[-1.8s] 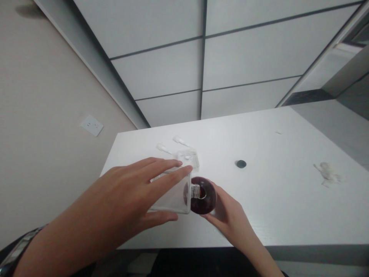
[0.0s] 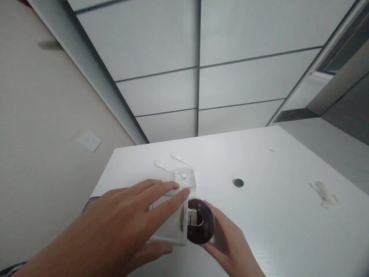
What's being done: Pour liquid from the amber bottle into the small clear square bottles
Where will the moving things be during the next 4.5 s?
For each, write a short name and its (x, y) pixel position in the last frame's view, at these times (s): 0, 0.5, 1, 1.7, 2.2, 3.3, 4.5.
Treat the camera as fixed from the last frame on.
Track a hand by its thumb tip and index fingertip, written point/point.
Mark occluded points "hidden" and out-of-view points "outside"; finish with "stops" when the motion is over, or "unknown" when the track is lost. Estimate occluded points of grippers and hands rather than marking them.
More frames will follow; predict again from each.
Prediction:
small clear square bottle: (169, 220) (169, 221) (170, 220) (172, 220) (173, 220) (177, 219) (178, 218)
left hand: (165, 231)/(187, 193) (166, 233)/(186, 193) (168, 226)/(188, 193) (165, 219)/(191, 194) (172, 223)/(192, 193) (174, 223)/(196, 197) (171, 215)/(184, 206)

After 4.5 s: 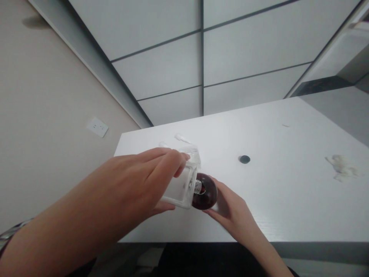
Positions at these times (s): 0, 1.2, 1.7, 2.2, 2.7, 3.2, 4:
small clear square bottle: (179, 185) (181, 186) (184, 190) (186, 190) (188, 190) (191, 189) (193, 188)
left hand: (173, 183)/(185, 176) (163, 177)/(193, 172) (163, 177)/(197, 173) (170, 182)/(198, 175) (169, 181)/(198, 178) (170, 181)/(200, 180) (173, 183)/(205, 184)

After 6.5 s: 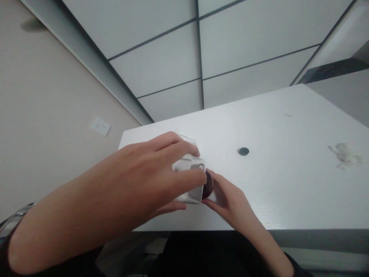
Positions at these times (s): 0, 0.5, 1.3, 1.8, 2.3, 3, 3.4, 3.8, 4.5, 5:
small clear square bottle: (187, 178) (185, 177) (194, 179) (198, 180) (201, 179) (201, 179) (188, 177) (172, 173) stops
left hand: (179, 198)/(198, 185) (175, 195)/(195, 185) (185, 194)/(201, 187) (192, 186)/(201, 185) (195, 184)/(205, 185) (195, 186)/(206, 184) (196, 192)/(202, 175) (180, 192)/(187, 175) (177, 192)/(189, 176) (178, 193)/(191, 177)

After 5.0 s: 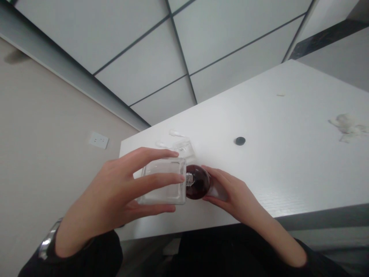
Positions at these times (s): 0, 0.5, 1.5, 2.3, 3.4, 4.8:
small clear square bottle: (164, 181) (171, 180) (191, 181) (170, 177) (158, 178) (166, 170)
left hand: (171, 198)/(182, 179) (180, 195)/(189, 183) (193, 194)/(192, 186) (183, 197)/(189, 175) (167, 193)/(176, 164) (153, 176)/(139, 159)
right hand: (203, 195)/(200, 169) (204, 195)/(200, 168) (204, 194)/(200, 168) (203, 195)/(200, 169) (204, 194)/(201, 169) (227, 174)/(250, 198)

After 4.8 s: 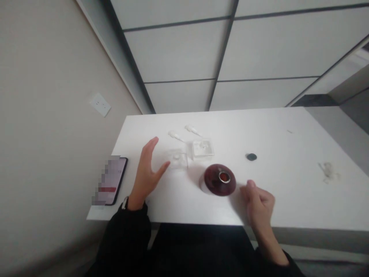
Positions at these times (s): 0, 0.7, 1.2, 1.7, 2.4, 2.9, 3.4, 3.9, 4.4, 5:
small clear square bottle: (201, 149) (201, 149) (201, 149) (201, 149) (201, 149) (201, 149) (208, 149) (265, 167) (270, 190) (264, 184)
left hand: (168, 162)/(158, 141) (177, 195)/(170, 199) (174, 197)/(171, 212) (173, 197)/(170, 214) (175, 194)/(170, 209) unknown
right hand: (248, 181)/(256, 207) (233, 177)/(232, 176) (240, 184)/(248, 205) (236, 182)/(243, 207) (245, 176)/(242, 189) (208, 157)/(202, 137) (209, 159)/(209, 142) (259, 176)/(265, 150) (267, 206)/(271, 167) (265, 200)/(302, 139)

